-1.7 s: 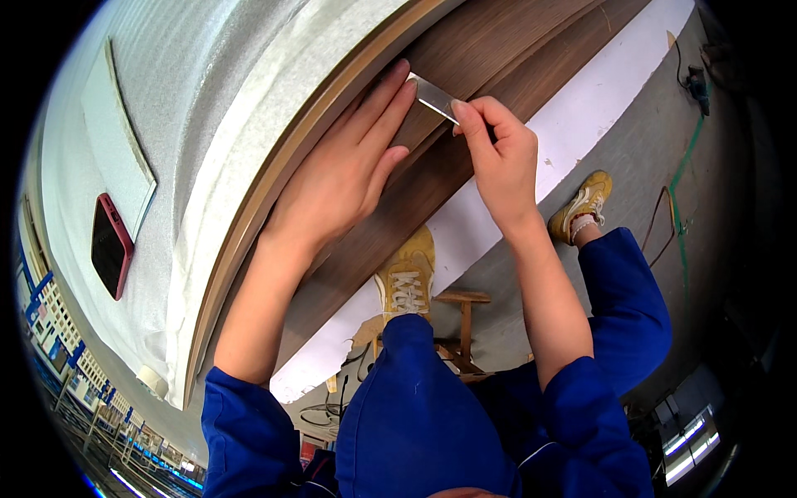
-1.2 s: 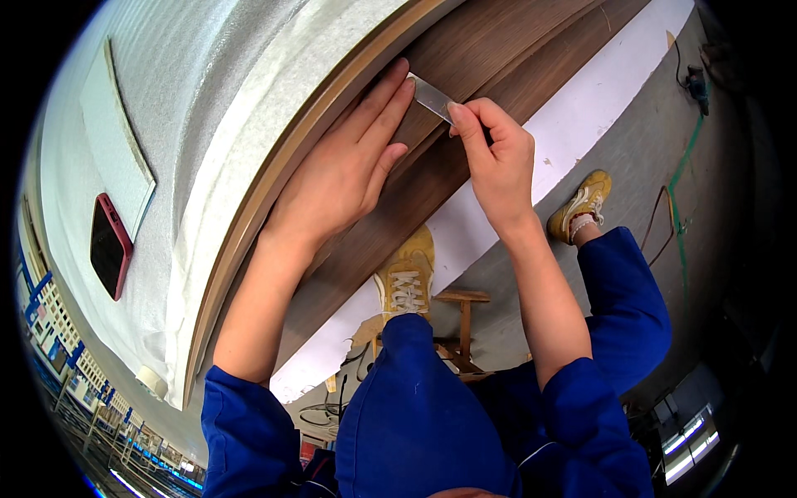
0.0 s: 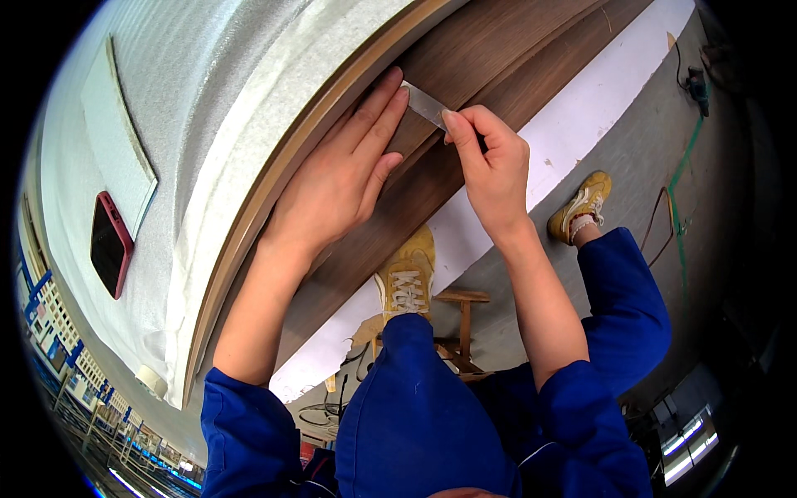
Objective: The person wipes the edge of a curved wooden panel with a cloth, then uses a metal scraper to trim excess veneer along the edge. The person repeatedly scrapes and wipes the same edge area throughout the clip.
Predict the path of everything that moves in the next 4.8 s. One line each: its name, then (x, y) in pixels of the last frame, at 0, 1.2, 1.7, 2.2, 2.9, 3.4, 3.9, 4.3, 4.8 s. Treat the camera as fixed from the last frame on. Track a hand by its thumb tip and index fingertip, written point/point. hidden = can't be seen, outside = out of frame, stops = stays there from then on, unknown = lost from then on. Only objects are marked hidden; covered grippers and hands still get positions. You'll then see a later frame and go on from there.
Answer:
metal scraper blade: hidden (427, 103) (426, 106) (423, 109) (417, 115) (413, 119) (412, 121) (411, 123) (400, 137)

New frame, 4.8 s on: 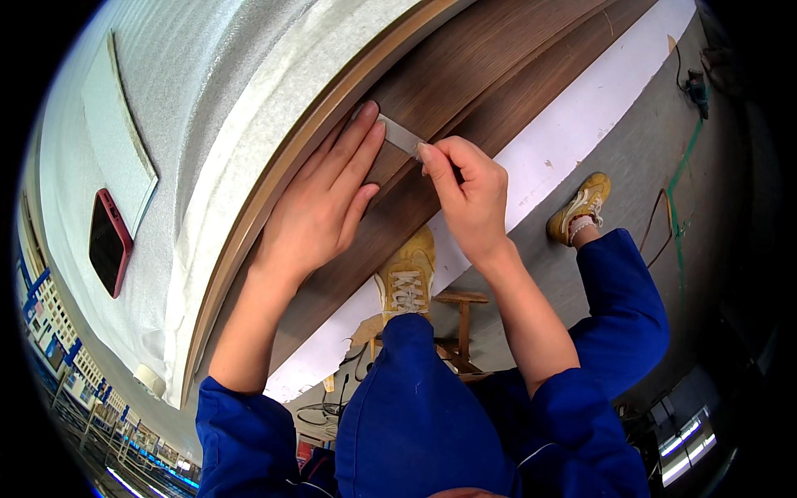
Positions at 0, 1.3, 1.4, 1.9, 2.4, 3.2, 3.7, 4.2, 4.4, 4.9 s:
metal scraper blade: (402, 137) (395, 142) (394, 142) (383, 155) (471, 97) (502, 119) (433, 136) (400, 150) (380, 164) (366, 162)

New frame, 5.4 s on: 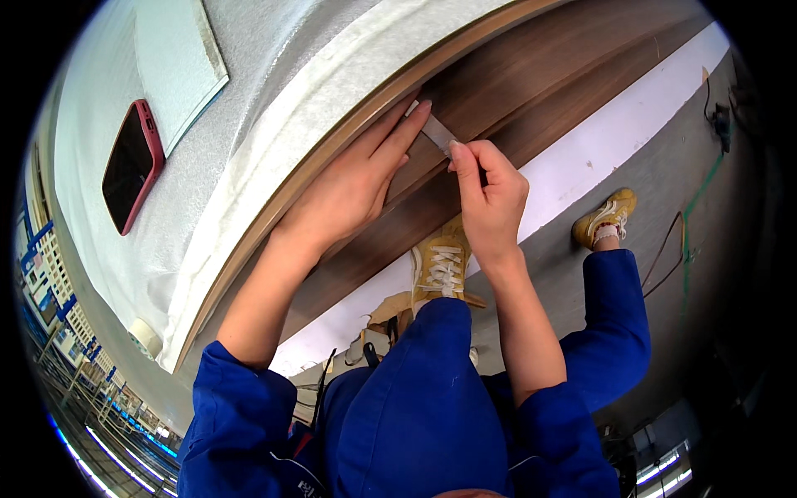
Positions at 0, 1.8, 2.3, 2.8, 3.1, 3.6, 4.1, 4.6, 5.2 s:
metal scraper blade: (437, 132) (390, 178) (385, 183) (380, 187) (379, 190) (374, 196) (368, 204) (358, 214) (347, 225)
left hand: (397, 156)/(428, 108) (355, 201)/(375, 152) (351, 206)/(373, 157) (344, 210)/(366, 163) (346, 211)/(365, 166) (338, 218)/(357, 172) (334, 225)/(352, 179) (325, 236)/(341, 190) (320, 242)/(331, 203)
right hand: (454, 148)/(458, 164) (406, 192)/(415, 201) unknown

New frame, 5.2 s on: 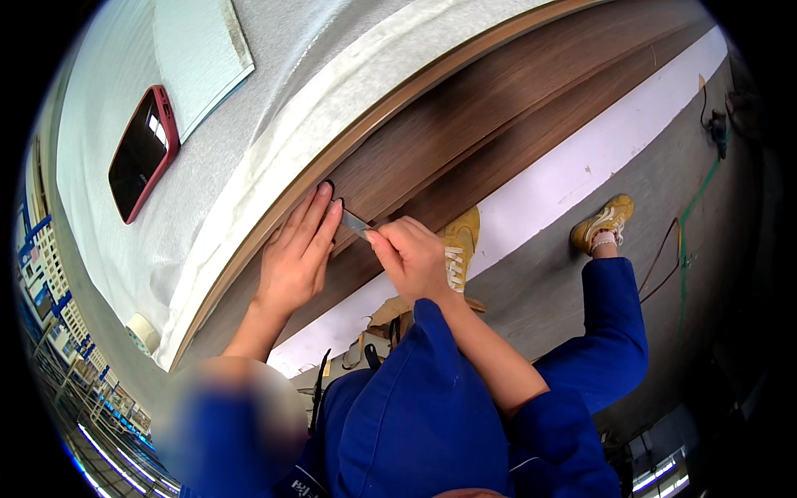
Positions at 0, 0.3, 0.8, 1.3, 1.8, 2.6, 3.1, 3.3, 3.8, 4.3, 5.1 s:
metal scraper blade: (355, 224) (349, 233) (338, 239) (333, 245) (348, 239) (478, 211) (487, 207) (501, 205) (573, 115) outside outside
left hand: (326, 241)/(340, 201) (317, 250)/(330, 210) (314, 254)/(321, 219) (314, 257)/(317, 223) (326, 272)/(298, 253) (333, 252)/(331, 259) (374, 252)/(370, 225) (362, 235)/(384, 204) (376, 216)/(416, 184) (385, 211)/(421, 183) (400, 233)/(402, 219)
right hand: (368, 235)/(380, 240) (361, 241)/(375, 246) (353, 248)/(366, 252) (348, 253)/(361, 255) (382, 252)/(390, 259) (492, 241)/(477, 251) (499, 238)/(484, 249) (510, 236)/(495, 246) (565, 155)/(543, 161) unknown

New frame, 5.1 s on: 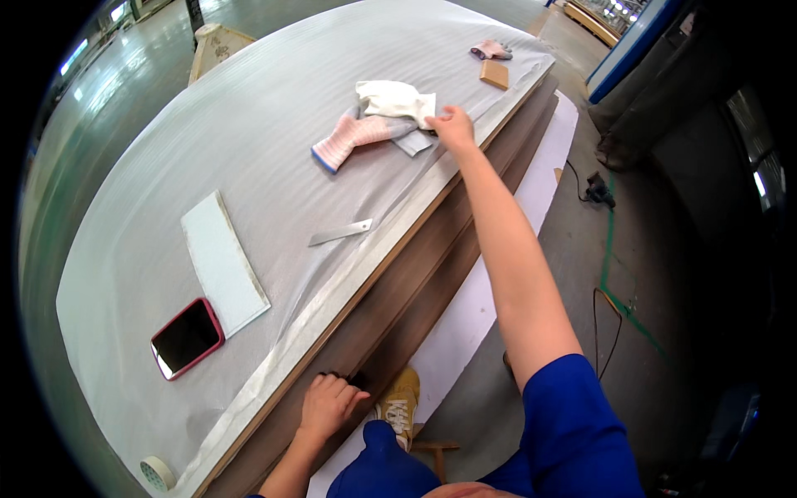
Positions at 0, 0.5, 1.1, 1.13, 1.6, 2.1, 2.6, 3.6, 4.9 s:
white wiping cloth: (395, 100) (549, 129) (466, 372) (466, 384) (561, 474) outside (467, 490) (369, 389) (392, 373)
left hand: (362, 393)/(361, 383) (361, 387)/(367, 372) (436, 416)/(424, 355) (443, 415)/(447, 367) (465, 480)/(469, 468) outside outside (357, 404)/(356, 375) (380, 379)/(379, 347)
right hand: (432, 116)/(441, 112) (621, 132)/(633, 120) (457, 379)/(450, 368) (460, 390)/(450, 379) (581, 492)/(582, 483) outside/(634, 490) (483, 460)/(473, 453) (360, 364)/(370, 372) (383, 335)/(390, 346)

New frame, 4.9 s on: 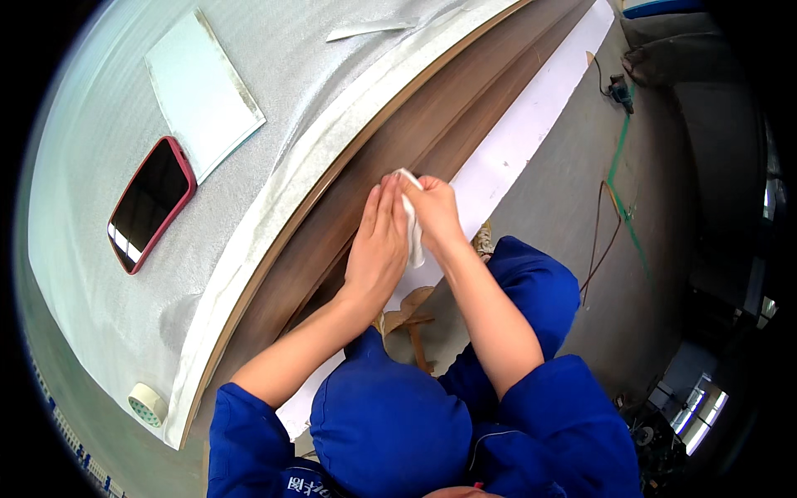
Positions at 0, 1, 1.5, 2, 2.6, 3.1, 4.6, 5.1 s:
white wiping cloth: (412, 222) (374, 228) (389, 192) (312, 277) (392, 189) (370, 224) (394, 194) (347, 247)
left hand: (394, 230)/(395, 188) (315, 275)/(329, 242) (293, 309)/(287, 279) (293, 309)/(297, 285) (297, 308)/(302, 284) (301, 308)/(302, 281) (293, 310)/(282, 282) (292, 310)/(274, 278)
right hand: (397, 174)/(405, 188) (367, 177)/(371, 195) (395, 142)/(403, 162) (306, 251)/(319, 257) (396, 138)/(398, 152) (362, 180)/(363, 200) (395, 144)/(395, 169) (342, 208)/(349, 229)

